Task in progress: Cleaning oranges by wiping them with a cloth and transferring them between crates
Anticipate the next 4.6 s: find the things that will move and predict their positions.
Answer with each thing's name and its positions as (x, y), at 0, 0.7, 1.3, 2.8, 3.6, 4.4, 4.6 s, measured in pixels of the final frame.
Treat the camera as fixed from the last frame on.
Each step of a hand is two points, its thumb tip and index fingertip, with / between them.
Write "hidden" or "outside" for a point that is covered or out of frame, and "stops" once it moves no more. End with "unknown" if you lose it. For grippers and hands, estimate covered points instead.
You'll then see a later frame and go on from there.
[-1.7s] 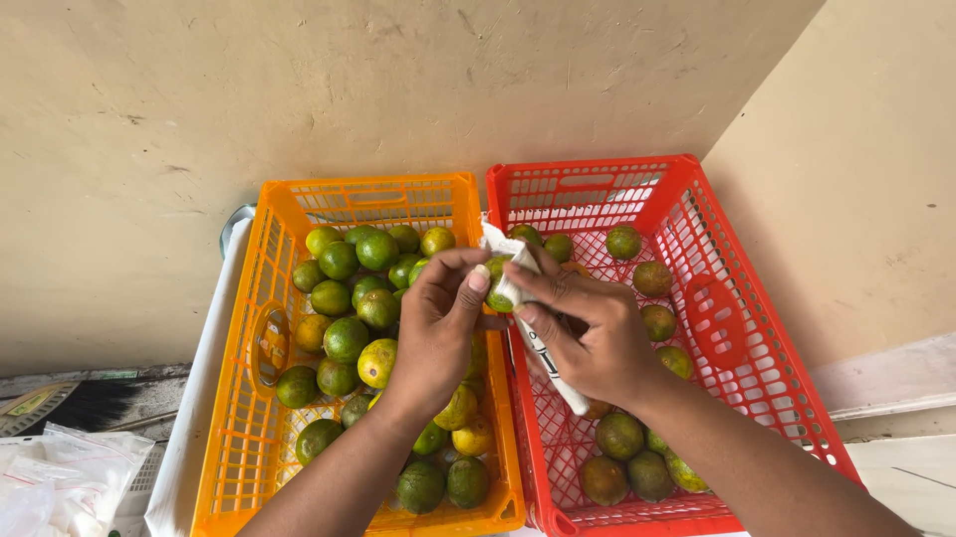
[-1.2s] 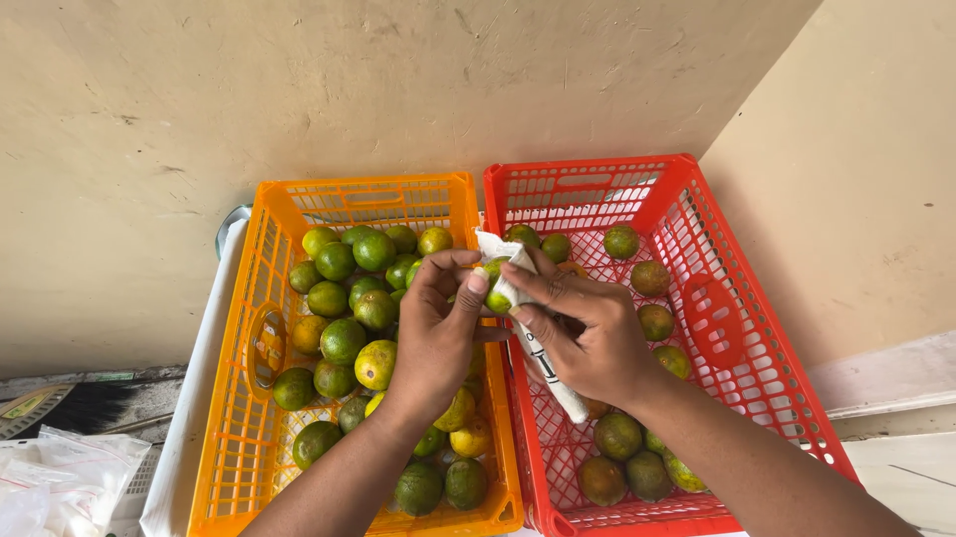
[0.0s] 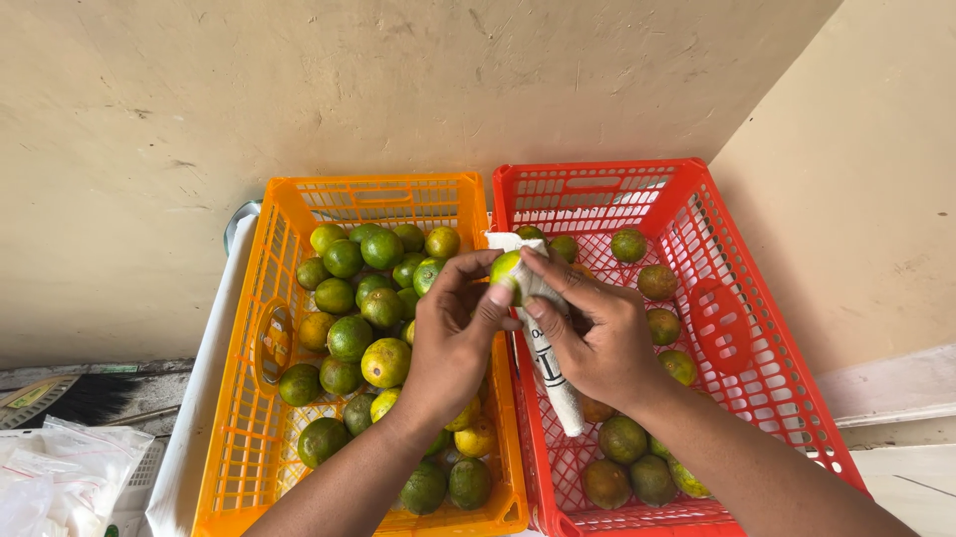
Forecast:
white cloth with printed lettering: (544, 340) (555, 348) (560, 348) (553, 345) (544, 332) (553, 345) (539, 317)
small yellow-green orange: (511, 277) (526, 282) (528, 294) (520, 283) (507, 272) (517, 289) (511, 276)
left hand: (507, 280)/(507, 258) (514, 284)/(522, 250) (507, 281)/(519, 300) (520, 290)/(517, 247) (473, 266)/(497, 255) (533, 305)/(511, 261) (512, 283)/(500, 258)
right hand: (541, 296)/(523, 248) (558, 282)/(543, 246) (566, 281)/(538, 249) (549, 289)/(530, 244) (536, 301)/(515, 254) (547, 299)/(522, 259) (533, 304)/(510, 265)

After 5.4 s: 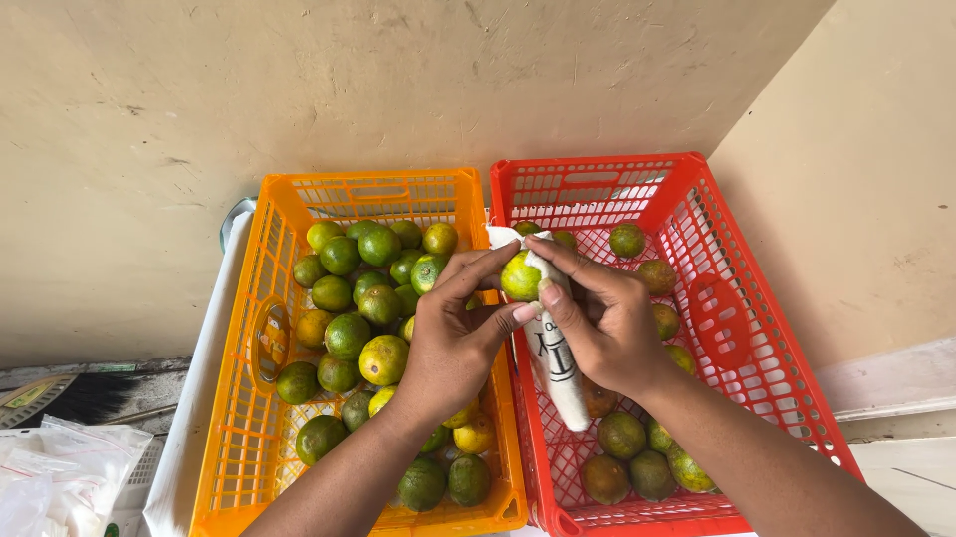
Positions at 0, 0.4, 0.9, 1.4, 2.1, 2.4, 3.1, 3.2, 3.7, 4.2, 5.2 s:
white cloth with printed lettering: (551, 337) (548, 339) (545, 335) (543, 335) (552, 327) (563, 303) (578, 307) (571, 302) (529, 297) (483, 264) (536, 291)
small yellow-green orange: (521, 277) (518, 278) (515, 283) (513, 277) (501, 268) (461, 247) hidden hidden hidden hidden (409, 296)
left hand: (528, 297)/(513, 242) (522, 295)/(513, 246) (516, 288)/(519, 246) (518, 284)/(519, 241) (483, 266)/(494, 238) (463, 257)/(449, 222) (444, 277)/(412, 258) (495, 264)/(462, 234) (492, 272)/(480, 272) (433, 249)/(449, 239) (521, 302)/(525, 291)
right hand: (550, 293)/(529, 249) (545, 300)/(528, 250) (543, 295)/(523, 256) (537, 294)/(520, 252) (546, 276)/(520, 246) (566, 256)/(547, 228) (581, 239)/(583, 204) (574, 246)/(579, 215) (519, 345)/(525, 244) (540, 289)/(518, 254) (606, 324)/(604, 320)

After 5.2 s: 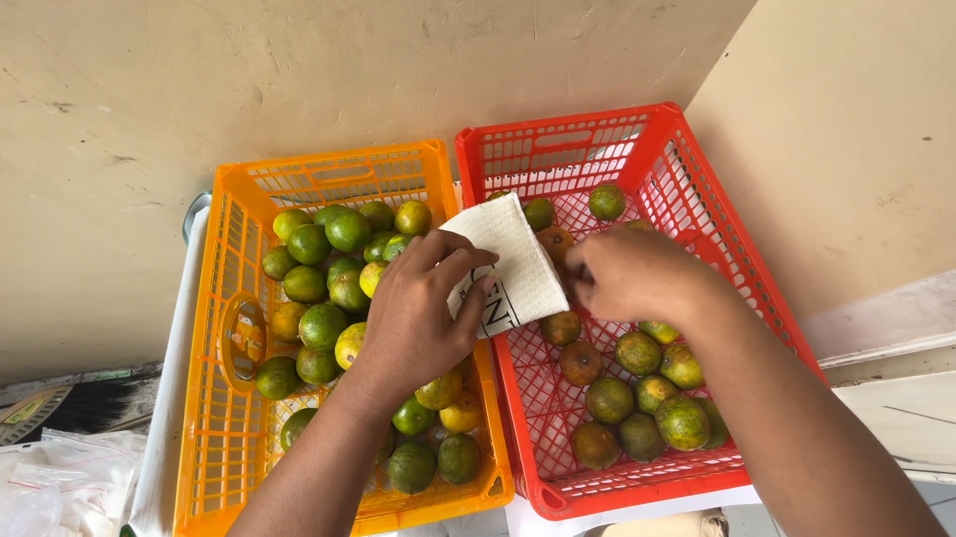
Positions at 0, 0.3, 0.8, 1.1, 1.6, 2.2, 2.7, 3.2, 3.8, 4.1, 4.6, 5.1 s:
white cloth with printed lettering: (505, 265) (483, 259) (472, 260) (484, 259) (459, 262) (446, 257) (493, 269) (488, 277) (497, 275) stops
mottled green orange: (609, 400) (609, 400) (609, 400) (598, 404) (563, 326) (522, 287) (445, 238) (421, 243) (466, 269) (524, 324) hidden hidden
dark green orange: (641, 436) (641, 436) (641, 436) (641, 436) (641, 436) (641, 436) (641, 436) (641, 436) (641, 436) (641, 436) (641, 436) (621, 426)
orange-brown orange: (580, 362) (580, 362) (580, 362) (580, 362) (580, 362) (580, 362) (580, 362) (580, 362) (580, 362) (573, 381) (517, 344) (517, 344)
small green-yellow orange: (656, 394) (656, 394) (656, 394) (656, 394) (656, 394) (656, 394) (656, 394) (656, 394) (656, 394) (656, 394) (656, 394) (637, 386)
green orange: (638, 352) (638, 352) (638, 352) (638, 352) (638, 352) (638, 352) (638, 352) (638, 352) (625, 340) (619, 334) (609, 324) (598, 317)
left hand: (489, 279)/(493, 266) (523, 319)/(520, 306) (535, 322)/(535, 312) (532, 320)/(534, 315) (545, 361)/(554, 299) (552, 321)/(521, 256) (473, 246)/(435, 214) (453, 242)/(410, 210) (507, 273)/(469, 218) (540, 351)/(545, 274) (516, 336)/(531, 303) (524, 384)/(537, 353)
right hand: (584, 293)/(583, 288) (584, 337)/(600, 320) (604, 395)/(612, 360) (602, 424)/(586, 331) (579, 329)/(564, 276) (544, 318)/(514, 262) (548, 305)/(493, 286) (546, 301)/(513, 268) (605, 398)/(607, 321) (569, 353)/(574, 308) (605, 346)/(617, 291) (614, 449)/(635, 335)

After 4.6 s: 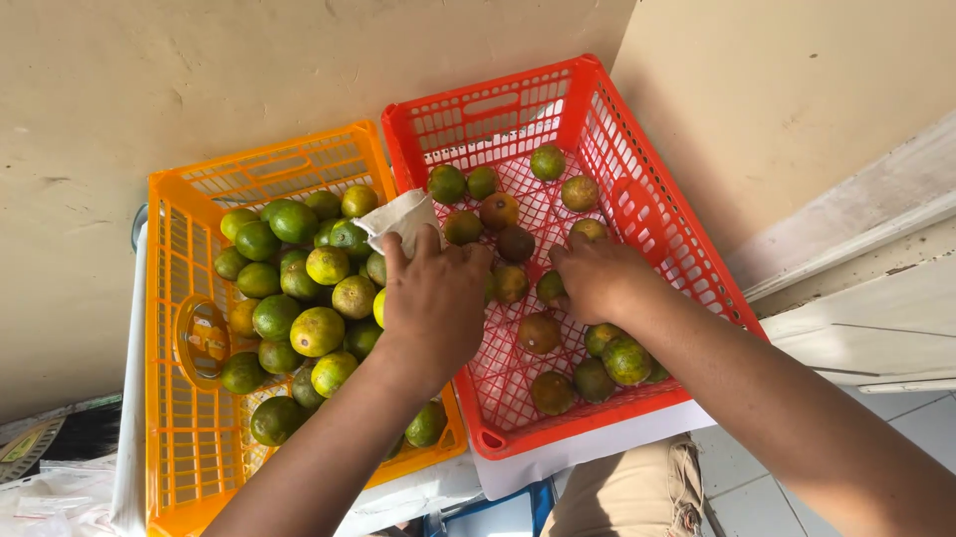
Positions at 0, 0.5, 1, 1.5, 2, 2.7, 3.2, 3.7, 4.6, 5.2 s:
white cloth with printed lettering: (400, 221) (400, 221) (400, 221) (400, 221) (400, 221) (400, 221) (400, 221) (400, 221) (429, 222) (400, 248)
mottled green orange: hidden hidden hidden (466, 229) (388, 185) (377, 184) (389, 190) (388, 197) (355, 172) (396, 203)
dark green orange: (593, 379) (575, 379) (525, 354) (503, 338) (491, 312) (501, 293) (503, 293) (503, 293) (503, 293) hidden
large green orange: (627, 359) (614, 372) (567, 369) (544, 358) (527, 327) (524, 347) stops
small green-yellow orange: (603, 339) (585, 340) (534, 317) hidden hidden hidden hidden hidden hidden hidden
left hand: (463, 305)/(475, 274) (481, 351)/(490, 322) (479, 323)/(475, 276) (479, 261)/(451, 208) (414, 206)/(366, 159) (402, 204)/(355, 157) (416, 212)/(371, 164) (418, 210)/(369, 170) (376, 174)/(339, 158) (423, 217)/(382, 172)
right hand: (553, 308)/(560, 257) (566, 398)/(581, 295) (563, 373)/(580, 364) (566, 395)/(511, 330) (511, 328)/(494, 287) (500, 285)/(486, 249) (556, 329)/(569, 301) (533, 286)/(499, 233) (445, 216)/(423, 184) (426, 191)/(402, 180)

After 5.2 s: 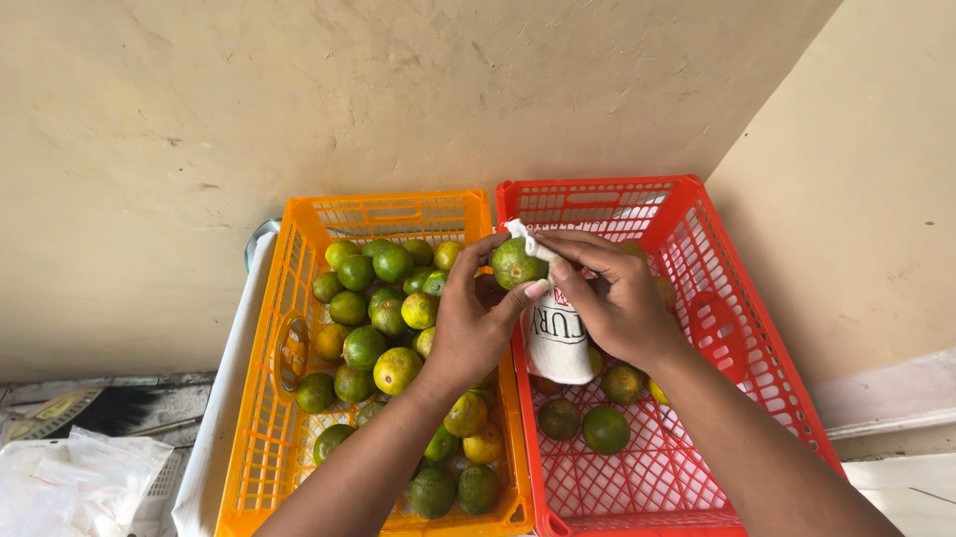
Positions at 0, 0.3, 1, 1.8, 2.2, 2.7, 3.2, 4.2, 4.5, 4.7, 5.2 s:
white cloth with printed lettering: (554, 321) (546, 317) (522, 312) (541, 328) (549, 335) (537, 329) (525, 318) (536, 329) (526, 321) (536, 328) (541, 327)
mottled green orange: (518, 264) (515, 270) (509, 268) (520, 276) (532, 281) (522, 275) (508, 274) (528, 277) (511, 272) (522, 279) (525, 277)
left hand: (537, 280)/(504, 231) (533, 288)/(511, 248) (519, 289)/(496, 244) (516, 284)/(495, 248) (536, 298)/(523, 260) (518, 288)/(517, 245) (512, 282)/(509, 243) (525, 292)/(520, 250) (484, 274)/(498, 259) (519, 288)/(518, 252) (519, 290)/(523, 248)
right hand: (554, 261)/(531, 245) (562, 289)/(536, 254) (533, 297)/(516, 249) (550, 286)/(536, 242) (570, 265)/(536, 237) (555, 275)/(536, 233) (530, 293)/(517, 248) (560, 268)/(535, 233) (531, 302)/(516, 259) (561, 276)/(537, 234) (560, 276)/(537, 233)

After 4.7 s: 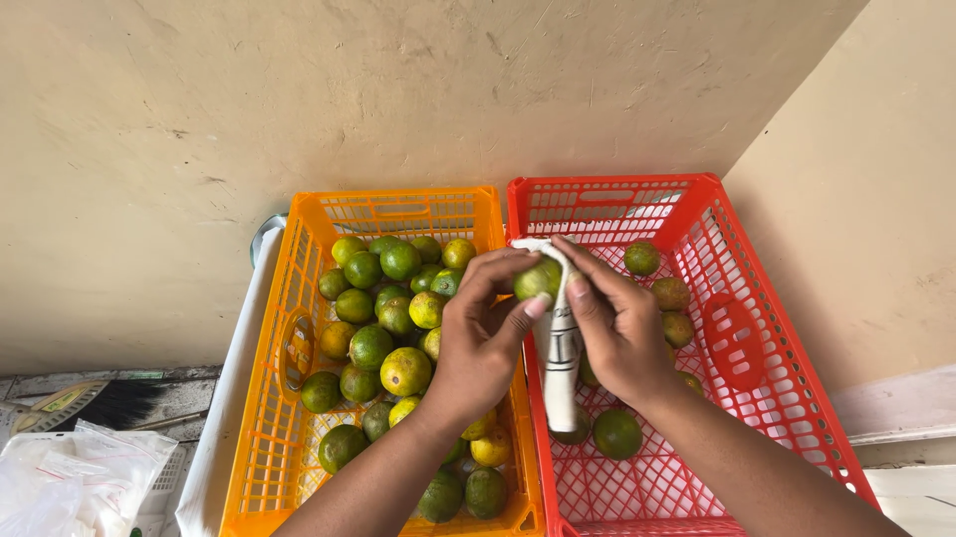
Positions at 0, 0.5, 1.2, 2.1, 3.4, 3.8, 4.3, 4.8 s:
left hand: (535, 291)/(534, 254) (534, 293)/(539, 249) (505, 280)/(519, 270) (515, 282)/(517, 252) (518, 285)/(518, 271) (547, 307)/(546, 264) (537, 296)/(536, 259) (502, 277)/(511, 268)
right hand: (579, 279)/(554, 235) (579, 279)/(555, 234) (560, 290)/(542, 242) (579, 277)/(556, 231) (553, 301)/(544, 250) (578, 280)/(550, 246) (561, 291)/(548, 244) (544, 316)/(542, 255)

